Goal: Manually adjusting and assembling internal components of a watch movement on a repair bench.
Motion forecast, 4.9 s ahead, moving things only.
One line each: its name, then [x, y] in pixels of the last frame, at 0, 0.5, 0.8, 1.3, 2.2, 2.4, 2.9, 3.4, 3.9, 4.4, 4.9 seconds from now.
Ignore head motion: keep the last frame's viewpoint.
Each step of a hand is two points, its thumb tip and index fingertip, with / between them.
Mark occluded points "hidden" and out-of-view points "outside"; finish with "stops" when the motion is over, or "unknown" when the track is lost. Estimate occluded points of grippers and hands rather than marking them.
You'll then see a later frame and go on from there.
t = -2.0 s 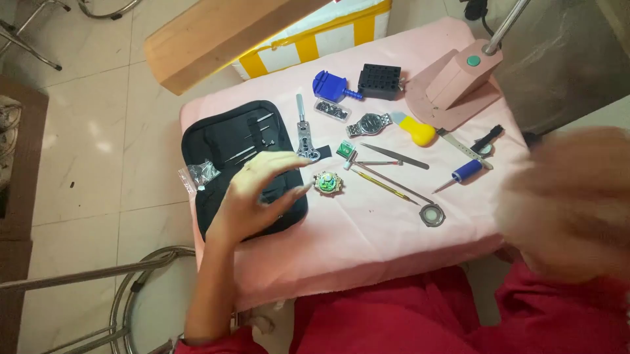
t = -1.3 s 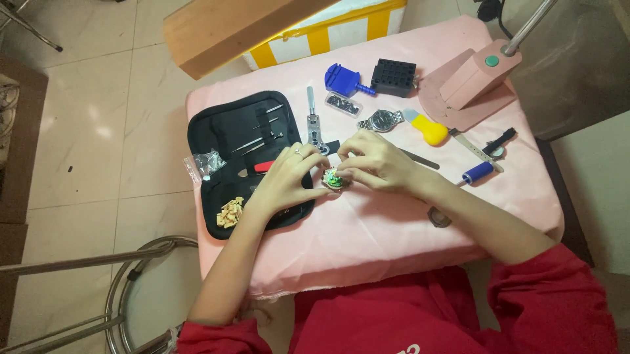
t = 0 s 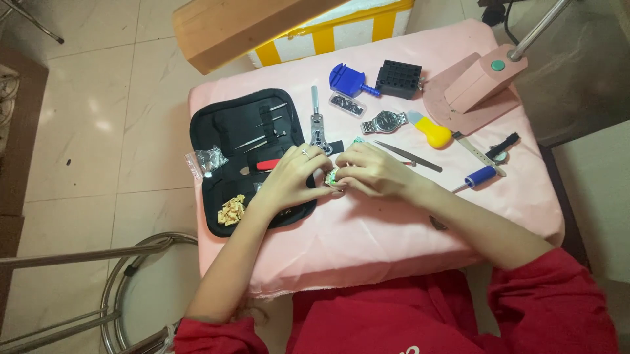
green watch movement: [333, 177] [338, 172] [341, 173] [343, 174] [348, 179] [347, 179] [346, 175] [344, 167] [344, 168] [341, 171] [339, 173]
gold watch case: [332, 180] [336, 174] [338, 175] [339, 176] [340, 172] [339, 171] [338, 167] [334, 165] [335, 167] [336, 174] [336, 175]
left hand: [338, 193]/[330, 172] [337, 181]/[332, 163] [339, 179]/[335, 166] [342, 182]/[338, 168] [344, 183]/[336, 166] [341, 182]/[333, 164] [339, 178]/[331, 162] [335, 175]/[327, 159] [336, 178]/[328, 161] [337, 185]/[331, 166] [331, 189]/[328, 171]
right hand: [339, 179]/[339, 174] [342, 164]/[337, 147] [339, 175]/[330, 163] [339, 178]/[334, 169] [340, 168]/[333, 165] [340, 167]/[335, 158] [344, 163]/[337, 149] [345, 183]/[341, 149] [344, 179]/[343, 155] [339, 185]/[344, 157] [341, 183]/[343, 161]

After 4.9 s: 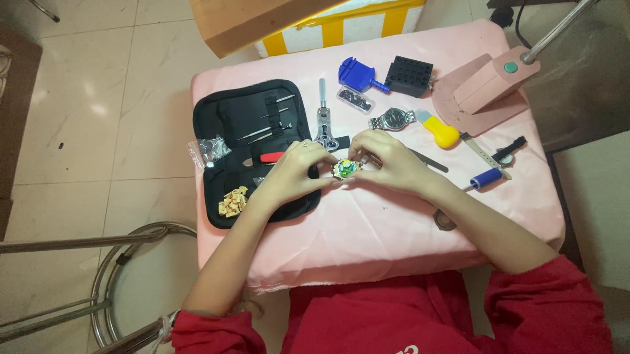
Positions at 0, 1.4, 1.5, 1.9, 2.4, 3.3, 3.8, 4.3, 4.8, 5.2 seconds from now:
right hand: [347, 179]/[351, 156] [361, 178]/[351, 165] [361, 179]/[349, 166] [360, 180]/[347, 167] [362, 177]/[351, 164] [354, 173]/[352, 156] [350, 172]/[349, 161] [351, 167]/[349, 160] [349, 164]/[347, 160] [348, 170]/[347, 160]

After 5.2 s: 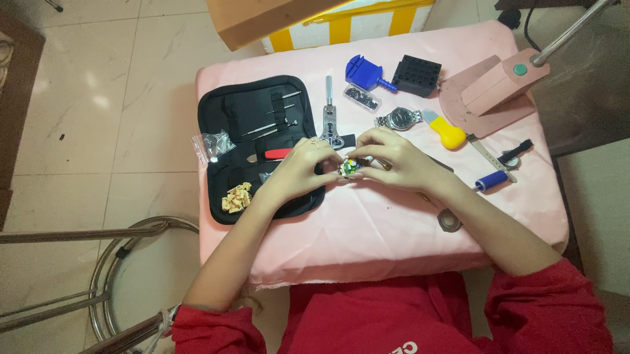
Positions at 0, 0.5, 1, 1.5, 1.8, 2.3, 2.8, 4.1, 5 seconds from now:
right hand: [355, 169]/[354, 158] [351, 173]/[351, 163] [351, 177]/[348, 162] [357, 160]/[354, 156] [357, 153]/[356, 147] [347, 168]/[365, 151] [358, 159]/[349, 148] [351, 179]/[350, 158] [352, 179]/[349, 157]

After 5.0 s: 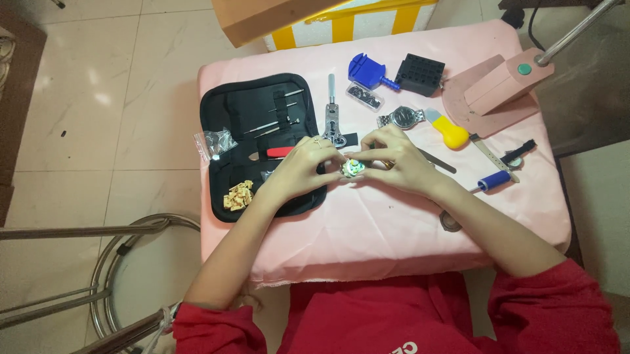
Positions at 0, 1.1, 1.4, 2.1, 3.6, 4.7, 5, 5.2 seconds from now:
right hand: [354, 177]/[351, 156] [371, 166]/[370, 159] [371, 167]/[371, 160] [371, 167]/[369, 159] [372, 168]/[368, 161] [371, 171]/[366, 164] stops

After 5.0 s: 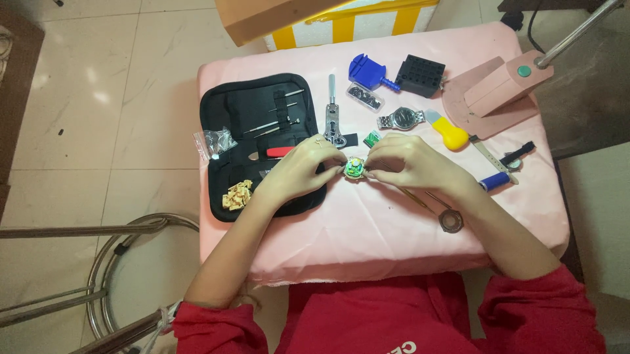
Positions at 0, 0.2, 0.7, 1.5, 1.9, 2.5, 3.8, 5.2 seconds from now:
left hand: [342, 171]/[345, 162] [342, 170]/[345, 163] [341, 170]/[345, 164] [339, 169]/[342, 167] [338, 169]/[340, 168] [340, 172]/[337, 171] [340, 175]/[339, 171] [355, 175]/[358, 159]
right hand: [369, 174]/[364, 165] [368, 175]/[363, 166] [369, 174]/[364, 165] [366, 174]/[366, 164] [367, 176]/[365, 164] [365, 174]/[365, 164] [370, 175]/[367, 166] [386, 147]/[384, 139]

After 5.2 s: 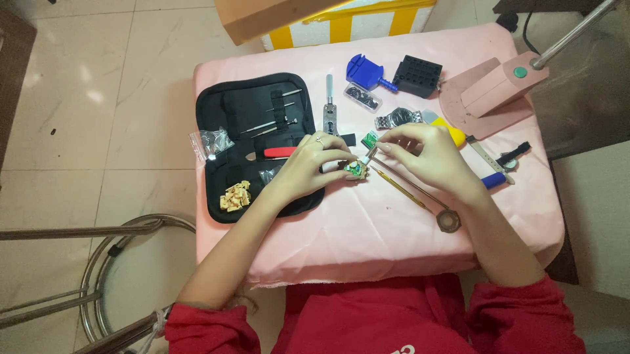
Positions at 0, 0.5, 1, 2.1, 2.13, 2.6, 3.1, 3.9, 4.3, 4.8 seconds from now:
left hand: [353, 175]/[355, 159] [354, 174]/[355, 158] [354, 176]/[356, 158] [354, 174]/[356, 160] [354, 174]/[356, 160] [351, 171]/[357, 154] [353, 174]/[361, 147] [346, 165]/[351, 142] [341, 163]/[343, 154] [340, 170]/[333, 170]
right hand: [383, 148]/[381, 140] [383, 149]/[379, 142] [365, 180]/[366, 156] [366, 179]/[362, 158] [366, 180]/[362, 159] [368, 169]/[363, 158] [366, 167]/[364, 155] [359, 168]/[357, 150] [358, 166]/[357, 150] [352, 176]/[352, 162]

